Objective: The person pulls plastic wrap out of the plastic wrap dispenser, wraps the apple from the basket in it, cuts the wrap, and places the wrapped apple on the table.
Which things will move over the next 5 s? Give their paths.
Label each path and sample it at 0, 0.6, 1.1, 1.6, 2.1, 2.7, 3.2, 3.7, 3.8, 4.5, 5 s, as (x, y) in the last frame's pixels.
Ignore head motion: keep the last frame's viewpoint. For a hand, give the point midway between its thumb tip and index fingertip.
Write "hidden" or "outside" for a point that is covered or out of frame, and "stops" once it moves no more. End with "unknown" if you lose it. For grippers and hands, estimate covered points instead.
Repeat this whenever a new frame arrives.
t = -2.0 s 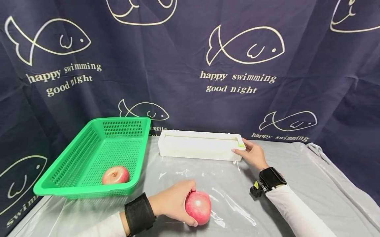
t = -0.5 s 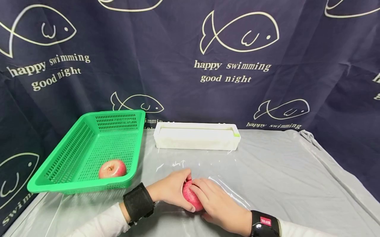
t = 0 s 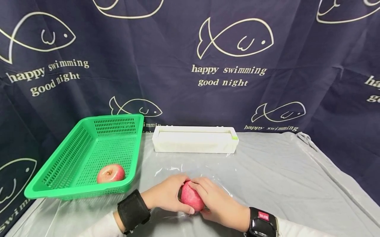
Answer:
red apple: (192, 196) (196, 186) (194, 181) (194, 180) (194, 176) (193, 174) (194, 168) (193, 163) (193, 161) (193, 157) (192, 156)
clear plastic wrap sheet: (196, 171) (194, 170) (192, 175) (191, 175) (204, 175) (205, 163) (199, 162) (195, 161) (194, 160) (194, 157) (195, 155)
left hand: (197, 200) (201, 201) (196, 216) (193, 192) (195, 181) (194, 176) (196, 170) (196, 165) (195, 165) (195, 159) (192, 156)
right hand: (199, 197) (198, 187) (200, 180) (200, 175) (202, 166) (200, 179) (199, 173) (197, 166) (198, 165) (198, 159) (198, 157)

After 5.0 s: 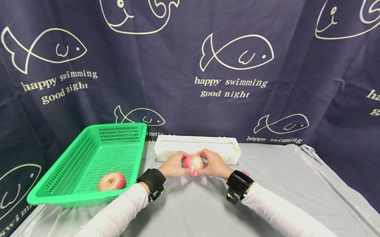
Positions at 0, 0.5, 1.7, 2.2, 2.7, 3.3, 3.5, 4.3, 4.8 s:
clear plastic wrap sheet: (196, 164) (197, 165) (204, 170) (207, 169) (207, 169) (209, 170) (217, 175) stops
left hand: (194, 165) (195, 165) (198, 165) (198, 164) (197, 165) (201, 155) (207, 151) (240, 135) (244, 146)
right hand: (199, 166) (199, 166) (210, 165) (210, 167) (212, 168) (222, 158) (232, 150) (238, 148) (239, 153)

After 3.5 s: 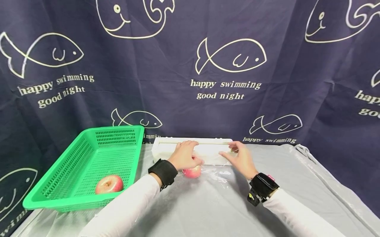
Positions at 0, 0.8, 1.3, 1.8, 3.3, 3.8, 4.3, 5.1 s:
green slide cutter of the dispenser: (233, 150) (233, 150) (234, 153) (234, 153) hidden hidden hidden (154, 148)
left hand: (204, 152) (236, 136) (240, 146) (239, 149) (171, 145) (158, 146) (162, 149) (198, 170)
right hand: (228, 150) (234, 149) (236, 154) stops

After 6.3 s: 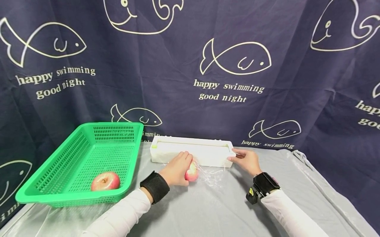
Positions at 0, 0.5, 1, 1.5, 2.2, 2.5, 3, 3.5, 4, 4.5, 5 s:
red apple: (191, 171) (191, 173) (192, 176) (193, 176) (191, 185) (191, 184) (191, 181) (193, 181) (194, 180) (194, 180) (189, 168)
clear plastic wrap sheet: (201, 174) (201, 177) (202, 178) (201, 175) (188, 187) (185, 187) (192, 181) (200, 183) (201, 183) (200, 183) (202, 171)
left hand: (193, 173) (194, 175) (196, 178) (197, 178) (197, 184) (198, 184) (197, 184) (197, 180) (199, 183) (198, 182) (194, 170)
right hand: (235, 154) (235, 153) (224, 154) (203, 178) (196, 188) (195, 185) (195, 182) (196, 177) (199, 179) (199, 174) (214, 170)

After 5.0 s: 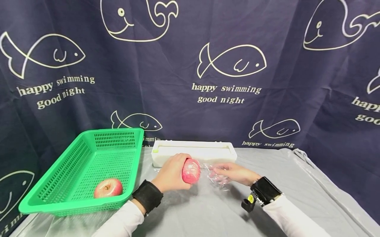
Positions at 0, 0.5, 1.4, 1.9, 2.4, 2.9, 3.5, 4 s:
red apple: (190, 171) (188, 167) (190, 172) (195, 176) (196, 176) (195, 177) (195, 178) (196, 174)
clear plastic wrap sheet: (203, 173) (203, 167) (200, 171) (199, 174) (198, 176) (196, 177) (195, 178) (197, 174)
left hand: (195, 173) (193, 168) (195, 175) (200, 178) (200, 179) (198, 179) (199, 180) (200, 175)
right hand: (215, 171) (224, 168) (222, 165) (207, 168) (201, 170) (197, 177) (198, 180) (208, 160)

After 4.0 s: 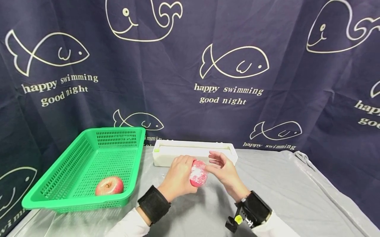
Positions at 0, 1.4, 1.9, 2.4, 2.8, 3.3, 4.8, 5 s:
red apple: (197, 174) (214, 171) (218, 170) (221, 169) (217, 170) (211, 172) (200, 168) (196, 168)
clear plastic wrap sheet: (198, 174) (205, 171) (208, 166) (209, 169) (210, 170) (210, 172) (200, 167) (195, 166)
left hand: (200, 175) (196, 166) (191, 163) (193, 168) (198, 169) (207, 169) (202, 173) (199, 171)
right hand: (209, 161) (220, 167) unknown

